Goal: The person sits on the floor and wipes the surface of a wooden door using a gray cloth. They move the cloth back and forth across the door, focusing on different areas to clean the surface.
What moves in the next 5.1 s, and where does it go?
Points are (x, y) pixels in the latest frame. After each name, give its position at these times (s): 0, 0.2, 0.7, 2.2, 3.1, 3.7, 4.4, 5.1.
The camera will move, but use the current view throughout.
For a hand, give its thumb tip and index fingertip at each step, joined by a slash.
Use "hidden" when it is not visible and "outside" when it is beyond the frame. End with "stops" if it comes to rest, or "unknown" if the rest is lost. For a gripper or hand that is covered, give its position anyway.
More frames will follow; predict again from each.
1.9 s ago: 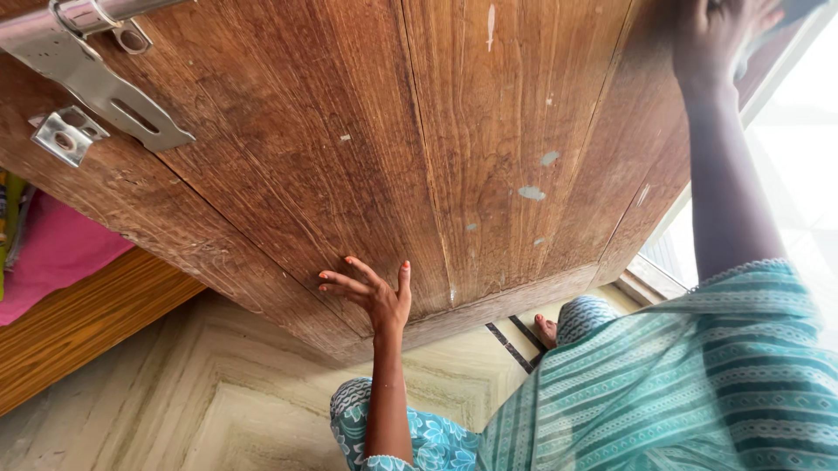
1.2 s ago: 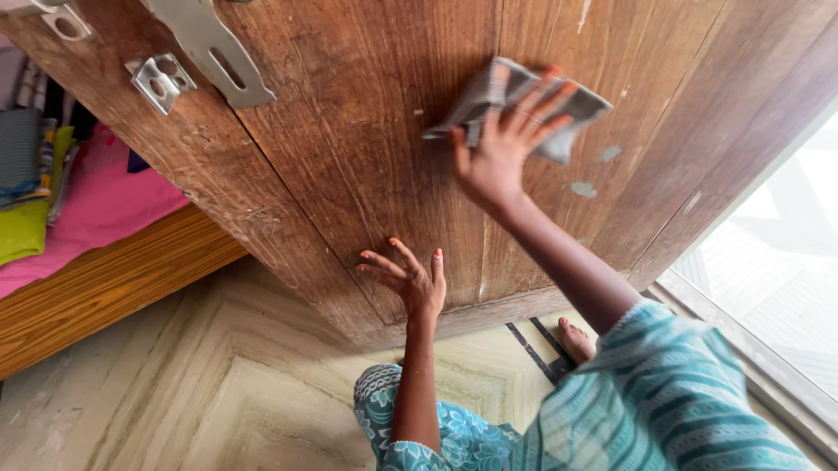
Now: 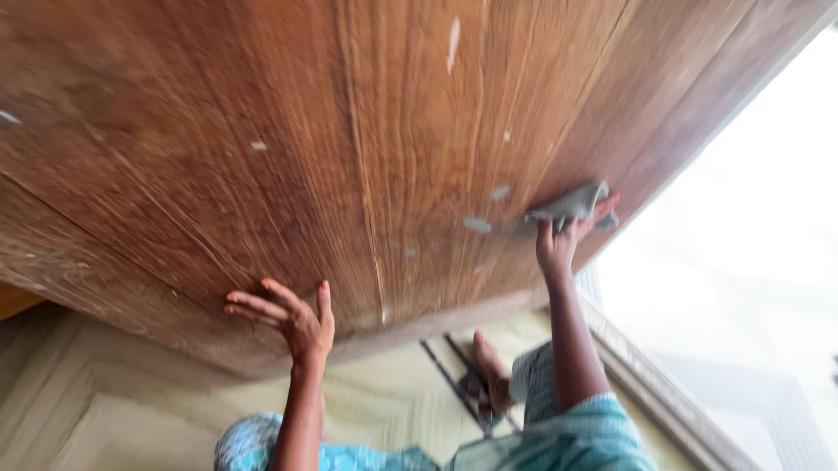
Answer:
gray cloth: (576, 207) (575, 189) (560, 225) (570, 217) (385, 269) (443, 265) (570, 188) (480, 250)
left hand: (328, 285)/(262, 279) (325, 285)/(259, 284) (331, 287)/(266, 284) (333, 293)/(282, 279) (333, 289)/(269, 284) (335, 290)/(280, 281) stops
right hand: (545, 216)/(596, 189) (549, 206)/(598, 175) (545, 213)/(571, 226) (575, 205)/(588, 208) (350, 318)/(342, 277) (444, 300)/(429, 292) (537, 194)/(602, 172) (476, 241)/(506, 245)

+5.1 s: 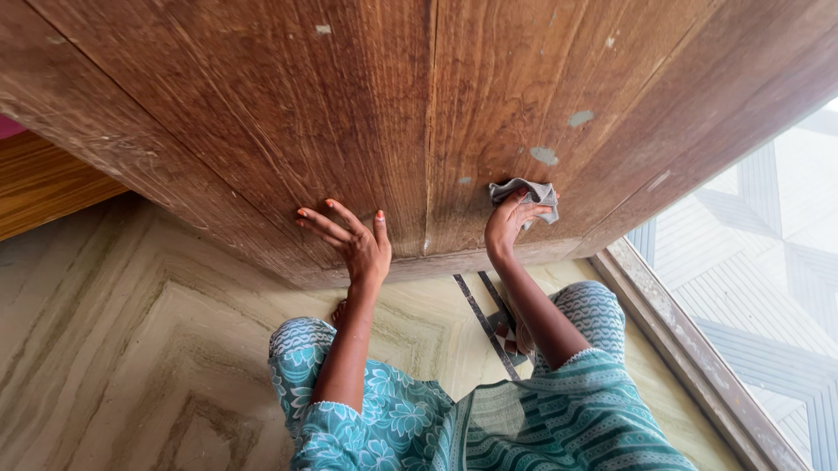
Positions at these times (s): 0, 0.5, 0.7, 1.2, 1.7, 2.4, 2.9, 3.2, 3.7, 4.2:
gray cloth: (525, 200) (480, 171) (487, 169) (465, 171) (442, 166) (440, 194) (443, 209) (441, 180) (428, 176) (428, 202)
left hand: (380, 212)/(325, 199) (468, 250)/(471, 225) (473, 243)/(470, 201) (461, 237)/(439, 190) (426, 185)/(403, 167) (438, 210)/(426, 187) (443, 243)/(445, 206) (437, 212)/(442, 177) (421, 203)/(428, 174) (427, 237)/(431, 199)
right hand: (523, 189)/(553, 200) (434, 193)/(482, 152) (443, 186)/(482, 149) (449, 194)/(472, 151) (445, 186)/(475, 146) (452, 211)/(458, 174) (456, 234)/(461, 196) (445, 207)/(464, 165) (434, 194)/(453, 156) (439, 228)/(440, 189)

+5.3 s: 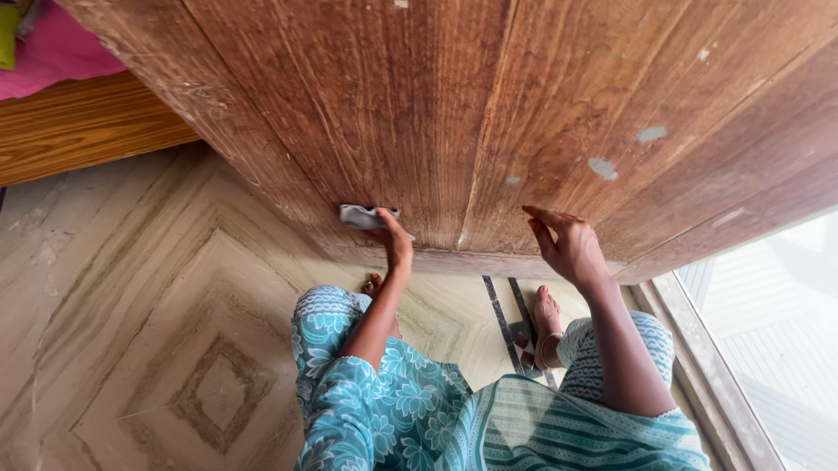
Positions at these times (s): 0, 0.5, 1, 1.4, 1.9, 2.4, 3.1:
gray cloth: (367, 217) (435, 202) (385, 182) (398, 223) (473, 208) (365, 182) outside
left hand: (383, 209)/(361, 219) (481, 212)/(408, 208) (423, 188)/(376, 172) (420, 225)/(371, 221) (506, 232)/(496, 204) (407, 181)/(323, 170) (708, 43)/outside
right hand: (532, 222)/(526, 206) (503, 217)/(496, 203) (504, 216)/(498, 203) (521, 227)/(515, 213) (525, 218)/(517, 199) (537, 212)/(527, 192) (555, 211)/(544, 192)

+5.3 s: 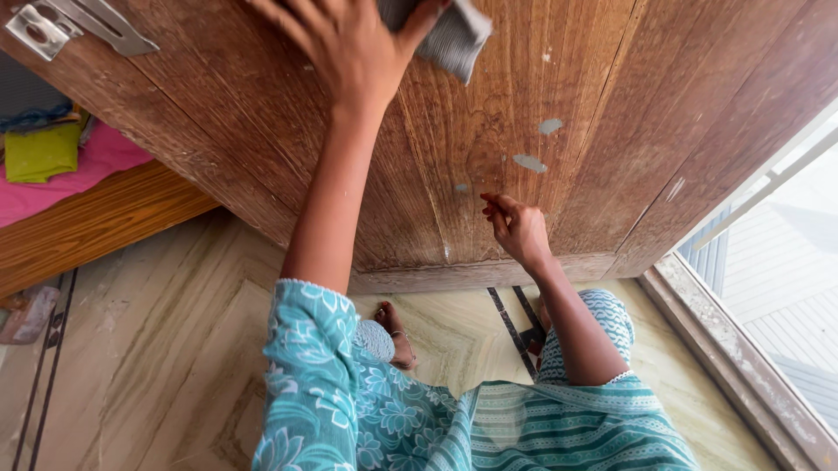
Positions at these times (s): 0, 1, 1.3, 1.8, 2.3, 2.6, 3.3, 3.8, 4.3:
gray cloth: (426, 24) (404, 217) (413, 212) (436, 198) (536, 176) (517, 171) (695, 204) (599, 216) (509, 193)
left hand: (432, 35)/outside (446, 217)/(390, 208) (446, 214)/(398, 205) (464, 218)/(426, 193) (492, 231)/(495, 205) (464, 216)/(463, 192) (445, 206)/(410, 180) stops
right hand: (496, 208)/(485, 194) (436, 238)/(432, 208) (434, 229)/(432, 200) (439, 237)/(439, 199) (517, 189)/(566, 156) (476, 184)/(522, 152) (699, 194)/(711, 207) (603, 205)/(606, 218) (481, 198)/(515, 177)

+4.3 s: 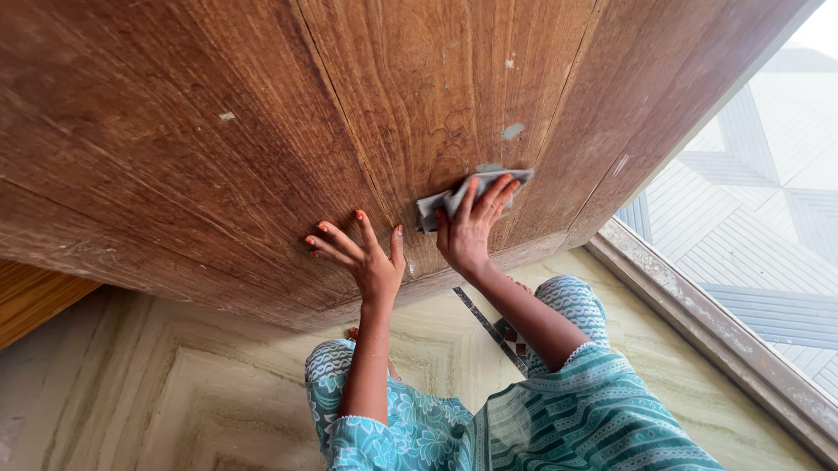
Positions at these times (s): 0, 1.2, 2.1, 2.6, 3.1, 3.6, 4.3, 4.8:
gray cloth: (471, 196) (527, 211) (474, 203) (501, 172) (524, 174) (529, 176) (529, 143) outside
left hand: (399, 230)/(360, 213) (398, 233)/(364, 213) (395, 235)/(358, 218) (464, 261)/(465, 233) (477, 339)/(468, 344) (397, 259)/(398, 268) (409, 244)/(356, 219) (406, 249)/(357, 222)
right hand: (441, 207)/(476, 179) (538, 201)/(533, 206) (440, 212)/(498, 187) (461, 192)/(516, 149) (493, 202)/(520, 156) (495, 198)/(526, 154) (483, 163)/(537, 114) outside

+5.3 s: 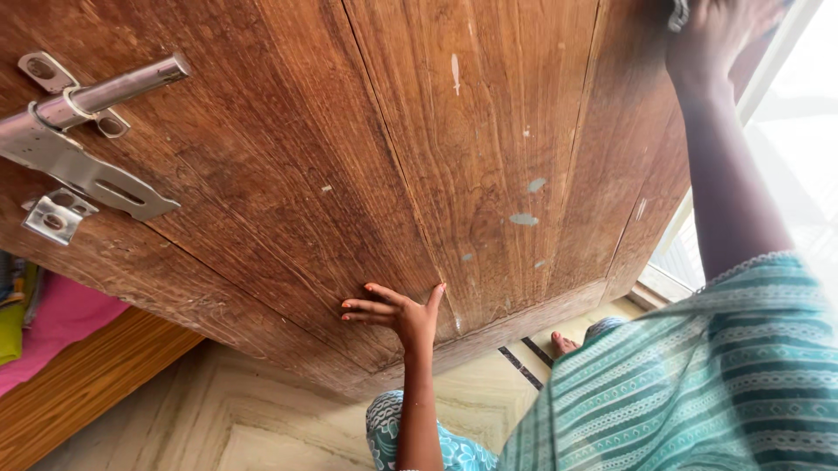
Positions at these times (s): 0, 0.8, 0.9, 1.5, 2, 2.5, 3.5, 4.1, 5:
gray cloth: (707, 10) (364, 110) (256, 123) (72, 171) (140, 182) (284, 263) (653, 149) (538, 211) (568, 181)
left hand: (442, 285)/(365, 284) (444, 284)/(370, 280) (445, 283)/(371, 279) (442, 278)/(369, 275) (442, 277)/(373, 268) (439, 282)/(375, 277) (427, 285)/(366, 281) (429, 283)/(372, 282) (441, 283)/(367, 289)
right hand: outside (336, 153)/(333, 84) (265, 170)/(222, 109) (96, 187)/outside (155, 228)/(80, 189) (302, 310)/(247, 285) (646, 148)/(684, 152) (505, 223)/(550, 196) (533, 206)/(567, 168)

